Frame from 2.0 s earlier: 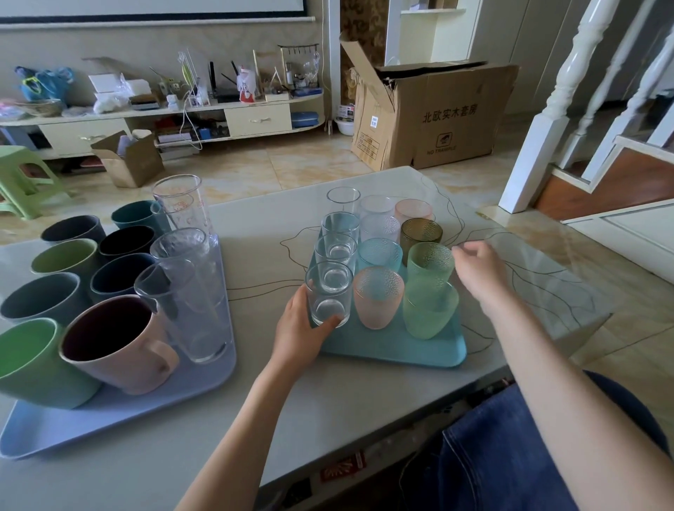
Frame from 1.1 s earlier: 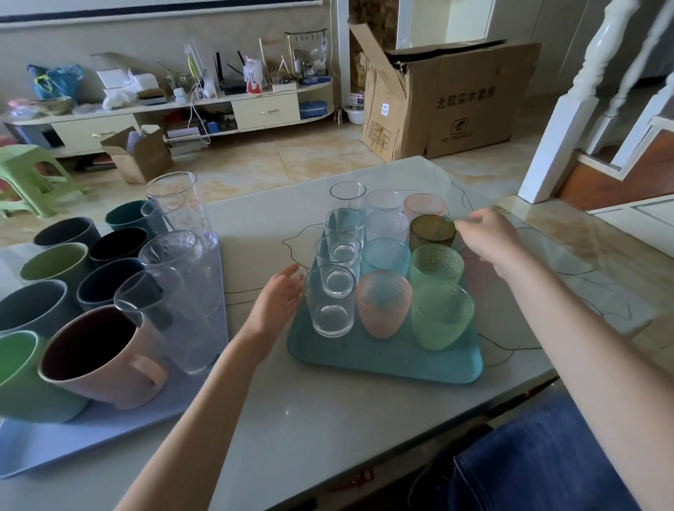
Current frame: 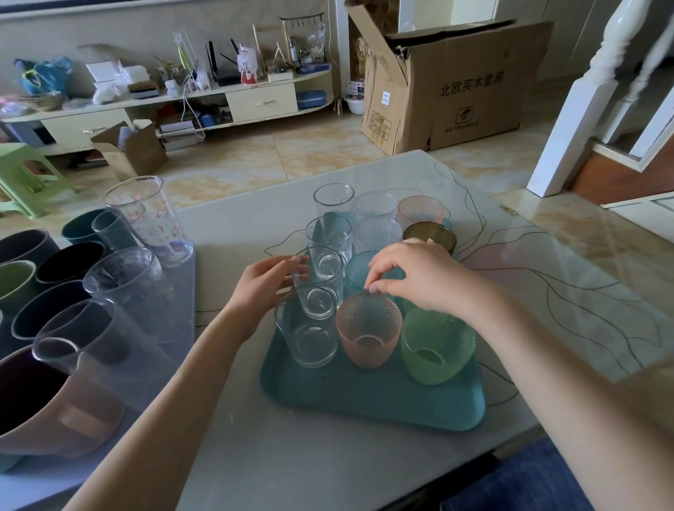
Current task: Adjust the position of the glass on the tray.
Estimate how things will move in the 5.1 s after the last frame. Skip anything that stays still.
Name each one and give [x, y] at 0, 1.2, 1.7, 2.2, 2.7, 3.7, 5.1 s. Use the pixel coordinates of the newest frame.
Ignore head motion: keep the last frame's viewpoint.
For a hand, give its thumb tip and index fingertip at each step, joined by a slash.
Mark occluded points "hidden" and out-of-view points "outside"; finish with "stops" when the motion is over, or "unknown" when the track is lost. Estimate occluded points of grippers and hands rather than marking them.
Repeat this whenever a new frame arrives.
amber textured glass: [430, 236] [430, 236] [425, 242] [428, 243] [428, 242] [430, 241] [418, 244]
left hand: [297, 259]/[308, 260] [311, 231]/[315, 236] [300, 258]/[308, 255] [301, 264]/[311, 246] [301, 266]/[314, 247] [300, 274]/[307, 262] [304, 270]/[311, 262]
right hand: [364, 280]/[362, 284] [392, 233]/[381, 212] [424, 242]/[431, 216] [450, 235]/[444, 225] [456, 236]/[446, 226] [446, 216]/[442, 221] [378, 191]/[363, 177]

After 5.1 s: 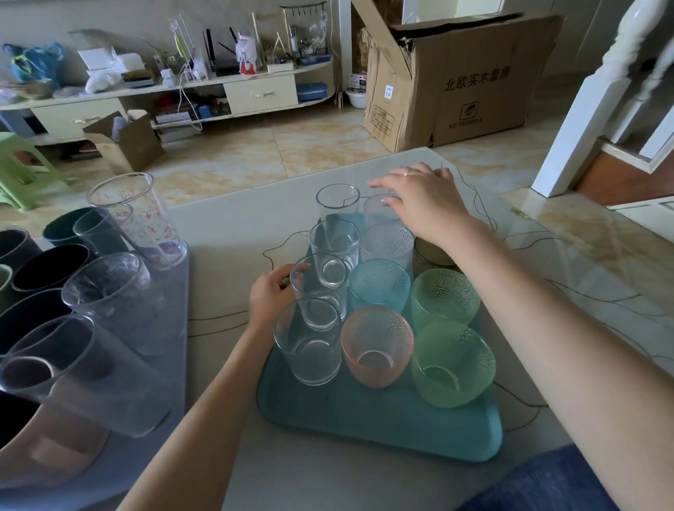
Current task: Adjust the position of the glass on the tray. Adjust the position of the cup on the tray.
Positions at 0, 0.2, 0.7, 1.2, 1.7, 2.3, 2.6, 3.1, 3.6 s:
teal tray: [380, 367] [380, 367] [380, 367] [380, 367] [379, 368] [370, 302] [370, 289] stops
left hand: [305, 278]/[312, 268] [306, 280]/[311, 269] [309, 277]/[312, 268] [302, 279]/[310, 277] [281, 320]/[293, 300] [275, 295]/[284, 281] [278, 284]/[281, 270] [200, 244]/[220, 215] outside
right hand: [386, 194]/[370, 178] [357, 201]/[344, 194] [353, 196]/[355, 200] [483, 212]/[472, 207] [471, 353]/[497, 377] [447, 275]/[440, 286] [451, 261]/[447, 274] [451, 209]/[443, 211] [159, 323]/[185, 324]

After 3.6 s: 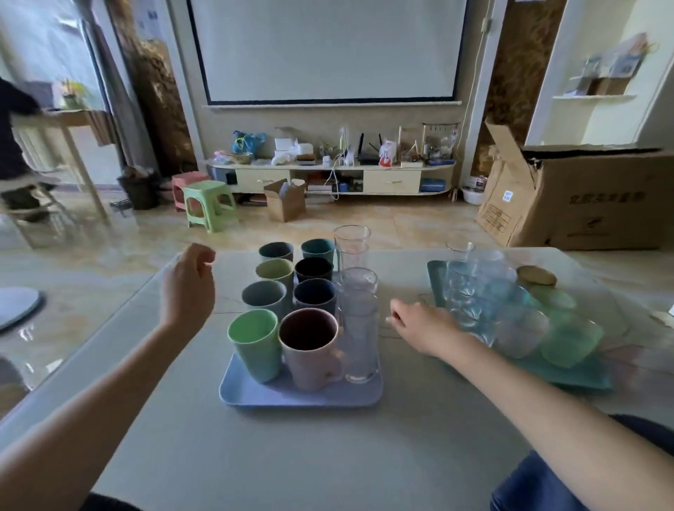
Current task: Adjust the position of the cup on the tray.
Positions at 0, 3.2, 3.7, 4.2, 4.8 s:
light green cup: [257, 343] [257, 343] [257, 343] [306, 328] [306, 330]
left hand: [196, 268]/[211, 256] [284, 269]/[297, 270] [262, 304]/[275, 302] [304, 312]/[298, 307] [262, 334]/[270, 328]
right hand: [390, 311]/[401, 316] [419, 248]/[401, 263] [386, 339]/[432, 325] [358, 358]/[426, 326] [413, 368]/[433, 346]

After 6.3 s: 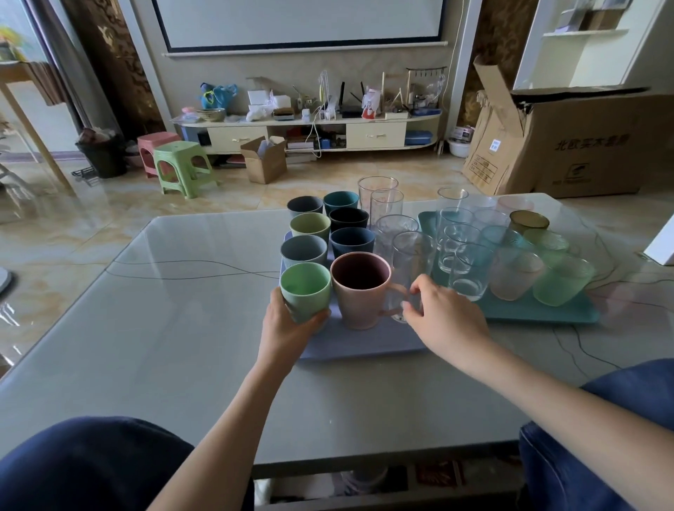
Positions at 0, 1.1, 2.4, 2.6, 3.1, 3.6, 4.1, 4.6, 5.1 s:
dark blue cup: [353, 240] [353, 240] [353, 240] [353, 240] [353, 240] [353, 240] [332, 249] stops
left hand: [328, 311]/[298, 289] [324, 314]/[292, 292] [320, 317]/[293, 295] [320, 317]/[292, 295] [312, 327]/[290, 292] [277, 236]/[269, 246] [278, 250]/[278, 245] stops
right hand: [404, 294]/[414, 288] [390, 294]/[400, 303] [398, 290]/[411, 265] [399, 290]/[413, 267] [410, 299]/[412, 268] [388, 203]/[374, 205] [328, 252]/[329, 255] stops

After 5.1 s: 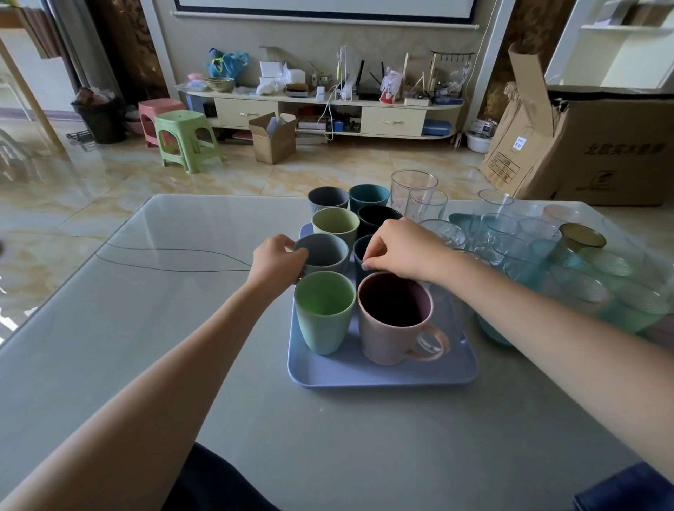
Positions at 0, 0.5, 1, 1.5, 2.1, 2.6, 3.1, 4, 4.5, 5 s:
dark blue cup: [362, 255] [381, 254] stops
olive green cup: [335, 223] [335, 223] [335, 223] [335, 223] [337, 223] [326, 223] [321, 221] stops
left hand: [299, 251]/[299, 248] [295, 238]/[296, 257] [306, 247]/[305, 265] [308, 243]/[306, 262] [324, 213]/[316, 226] [303, 215]/[301, 213] [298, 220]/[299, 221] [294, 212]/[298, 224] [300, 217]/[304, 227] [286, 175]/[284, 181]
right hand: [361, 263]/[361, 262] [444, 198]/[445, 195] [462, 244]/[458, 252] [462, 246]/[457, 253] [376, 224]/[374, 223] [372, 229]/[366, 229] [370, 230]/[365, 228] [416, 209]/[437, 186] [412, 212]/[433, 191] [381, 183]/[381, 183]

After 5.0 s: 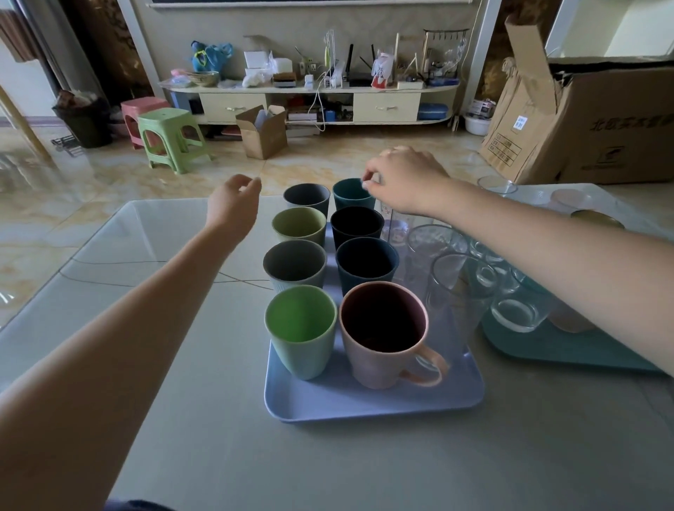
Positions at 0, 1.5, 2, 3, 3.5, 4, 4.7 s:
clear glass with pink pattern: [396, 216] [395, 199] [396, 201] [391, 204] [396, 192] stops
left hand: [256, 175]/[256, 181] [279, 194]/[281, 196] [281, 196]/[281, 198] [284, 195]/[281, 199] [269, 199]/[275, 213] [274, 298]/[283, 301] [276, 353]/[269, 362]
right hand: [363, 179]/[365, 177] [375, 159]/[379, 163] [385, 184]/[394, 188] [383, 182]/[389, 181] [397, 148]/[404, 160] [476, 285]/[489, 308] [477, 370]/[479, 392]

